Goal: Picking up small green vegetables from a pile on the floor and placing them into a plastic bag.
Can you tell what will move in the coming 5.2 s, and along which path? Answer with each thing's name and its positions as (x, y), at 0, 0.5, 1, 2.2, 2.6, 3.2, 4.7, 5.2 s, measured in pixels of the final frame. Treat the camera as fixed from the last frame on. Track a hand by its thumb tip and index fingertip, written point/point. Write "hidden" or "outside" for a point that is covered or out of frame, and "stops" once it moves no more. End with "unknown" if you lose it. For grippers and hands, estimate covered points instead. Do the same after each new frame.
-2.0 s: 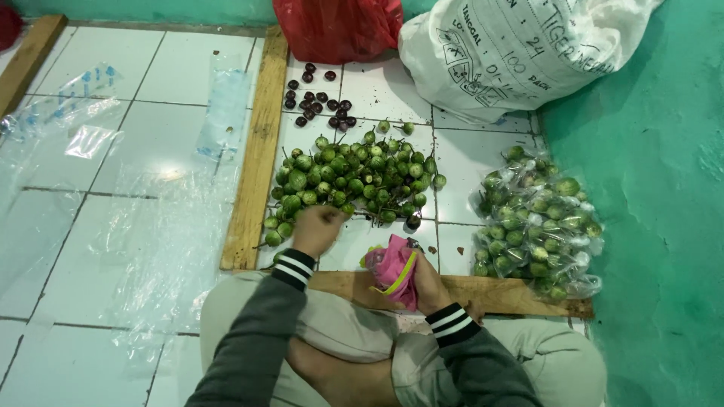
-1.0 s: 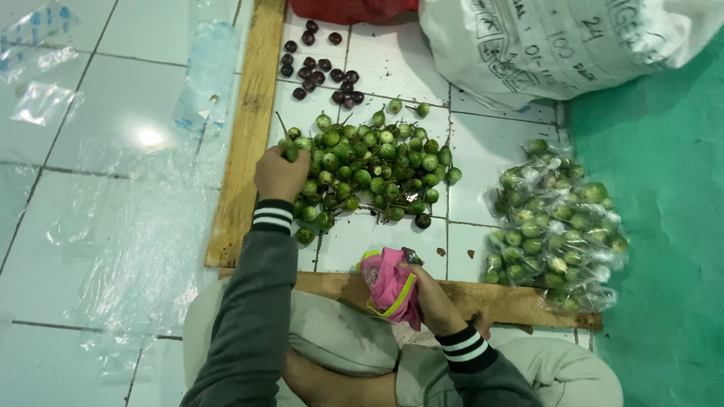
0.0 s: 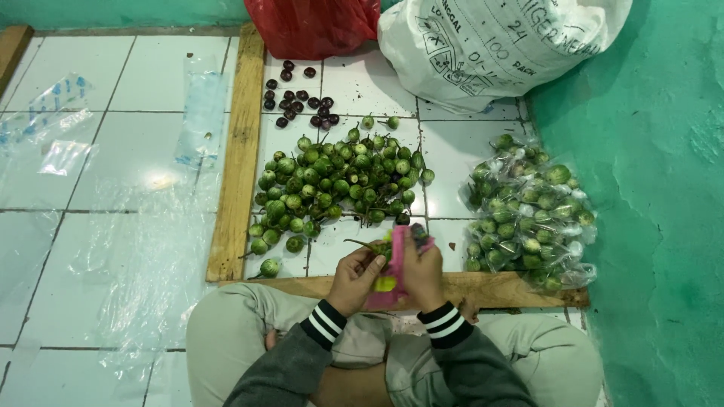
pink cloth with yellow trim: (396, 267) (398, 266) (392, 261) (386, 271) (387, 273) (403, 258) (386, 272) (376, 261)
large green eggplant with long stem: (384, 249) (381, 249) (378, 249) (369, 262) (367, 262) (365, 261) (374, 261) (363, 254)
left hand: (385, 252)/(389, 264) (388, 254)/(384, 240) (383, 254)/(390, 251) (366, 239)/(378, 237) (370, 257)/(374, 241) (386, 251)/(384, 258) (361, 237)/(384, 238) (358, 231)/(376, 233)
right hand: (399, 233)/(393, 253) (384, 237)/(384, 251) (384, 223)/(371, 248) (388, 239)/(390, 267) (374, 258)/(383, 258) (407, 228)/(404, 247) (383, 249)/(377, 260) (380, 249)/(366, 284)

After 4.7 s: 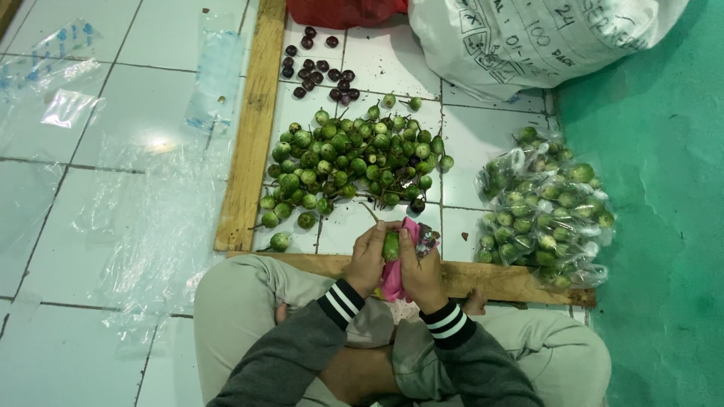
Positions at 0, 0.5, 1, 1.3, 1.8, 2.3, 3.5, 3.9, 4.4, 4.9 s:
pink cloth with yellow trim: (403, 258) (396, 246) (401, 253) (398, 252) (392, 255) (398, 267) (414, 267) (416, 262) (425, 256) (417, 254)
left hand: (380, 220)/(403, 224) (378, 214)/(395, 217) (370, 215)/(389, 211) (375, 219)/(389, 211) (376, 223)/(386, 225) (368, 259)/(366, 260) (363, 264)/(347, 258) (368, 252)/(350, 245) (400, 194)/(394, 195) (398, 183)/(398, 196)
right hand: (402, 234)/(394, 245) (402, 235)/(384, 268) (406, 223)/(398, 251) (400, 229)/(400, 258) (382, 243)/(385, 260) (388, 255)/(392, 263) (403, 267)/(414, 270) (408, 269)/(417, 269) (415, 262)/(423, 265) (405, 260)/(414, 265)

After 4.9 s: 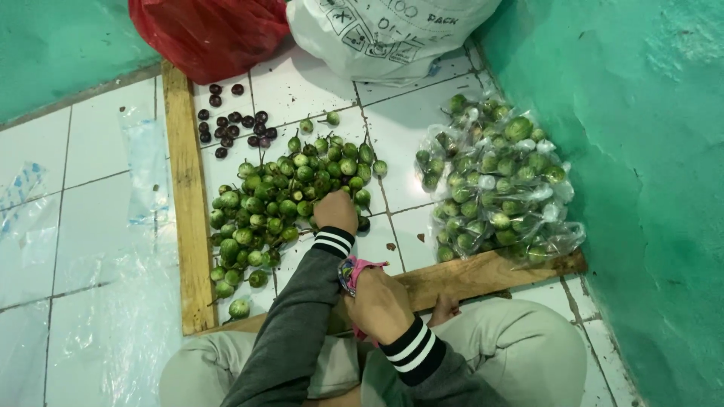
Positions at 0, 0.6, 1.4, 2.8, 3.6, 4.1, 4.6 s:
pink cloth with yellow trim: (358, 280) (373, 253) (340, 297) (332, 300) (329, 308) (329, 306) (323, 291)
left hand: (343, 202)/(346, 215) (331, 235)/(332, 236) (315, 284)/(321, 281) (321, 275)/(328, 276) (317, 275)/(322, 276) (317, 273)/(323, 267) (329, 273)/(332, 269)
right hand: (346, 292)/(358, 292) (363, 240)/(372, 234) (330, 282)/(346, 298) (320, 287)/(327, 282) (320, 277)/(326, 283) (326, 281)/(326, 281) (300, 300)/(322, 296)

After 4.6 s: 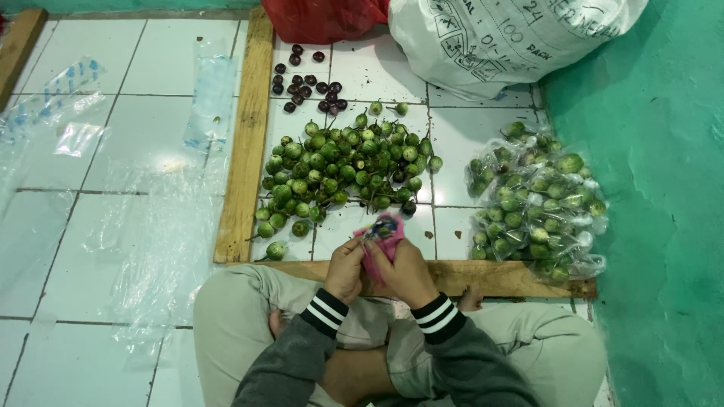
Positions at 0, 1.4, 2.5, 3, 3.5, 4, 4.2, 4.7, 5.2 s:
pink cloth with yellow trim: (382, 245) (411, 224) (455, 216) (449, 216) (432, 214) (428, 196) (429, 218) (432, 207) (423, 213)
left hand: (374, 239)/(375, 236) (374, 272)/(380, 266) (376, 265)/(369, 259) (372, 227)/(362, 216) (366, 204)/(363, 203) (389, 207)/(401, 205) (393, 209)/(404, 210) (396, 203)/(405, 203) (413, 214)/(418, 212)
right hand: (363, 246)/(376, 251) (410, 220)/(412, 222) (459, 199)/(462, 226) (452, 207)/(449, 213) (432, 213)/(431, 216) (425, 194)/(436, 190) (418, 211)/(424, 210) (428, 190)/(422, 198) (419, 206)/(412, 218)

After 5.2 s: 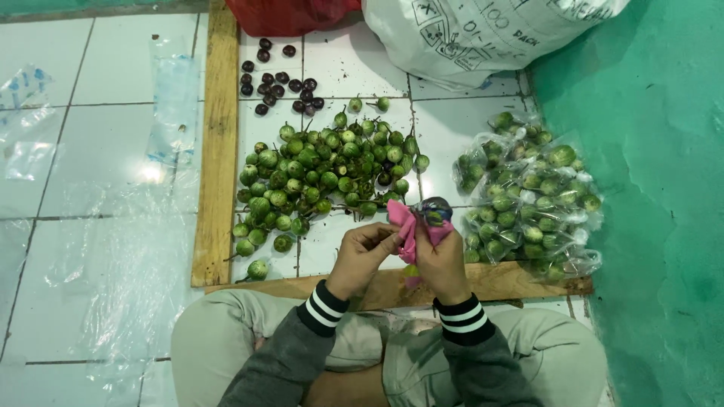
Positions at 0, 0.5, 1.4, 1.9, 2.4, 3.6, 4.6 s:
pink cloth with yellow trim: (415, 231) (405, 249) (385, 312) (385, 304) (392, 311) (383, 314) (420, 281)
small oval green eggplant: hidden (386, 241) (382, 302) (372, 299) (387, 306) (375, 292) (389, 283)
left hand: (404, 234)/(409, 230) (366, 240)/(375, 235) (381, 289)/(379, 302) (365, 293)/(374, 302) (379, 295)/(387, 303) (373, 288)/(373, 288) (374, 278)/(374, 277)
right hand: (410, 223)/(404, 236) (392, 258)/(387, 231) (387, 286)/(381, 269) (407, 278)/(388, 260) (411, 276)/(404, 302) (379, 278)/(381, 280) (417, 257)/(423, 267)

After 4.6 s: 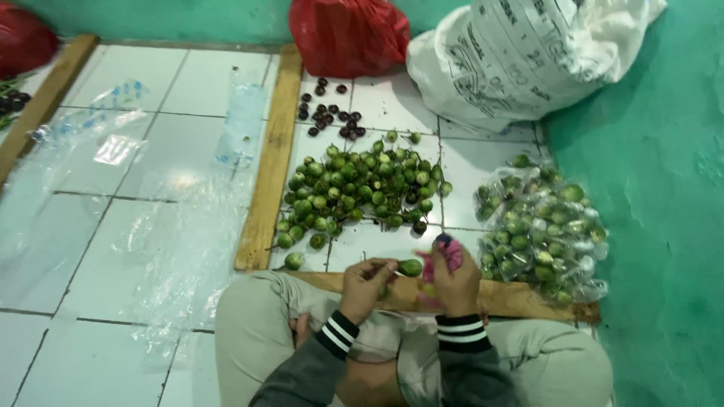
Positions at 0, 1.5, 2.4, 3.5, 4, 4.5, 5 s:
pink cloth with yellow trim: (438, 266) (416, 273) (422, 284) stops
small oval green eggplant: (411, 268) (388, 301) (388, 301) (388, 301) (388, 301) hidden hidden
small clear plastic bag: hidden hidden hidden (180, 262) (202, 247) (314, 258) (361, 230)
left hand: (397, 265)/(397, 265) (359, 284)/(351, 281) (320, 278)/(305, 275) (203, 273)/(188, 265) (209, 256)/(210, 251) (333, 266)/(334, 245) (350, 281)/(338, 244)
right hand: (436, 248)/(441, 259) (394, 287)/(401, 285) (364, 286)/(366, 280) (212, 307)/(218, 286) (257, 278)/(254, 270) (351, 273)/(347, 274) (381, 269)/(375, 261)

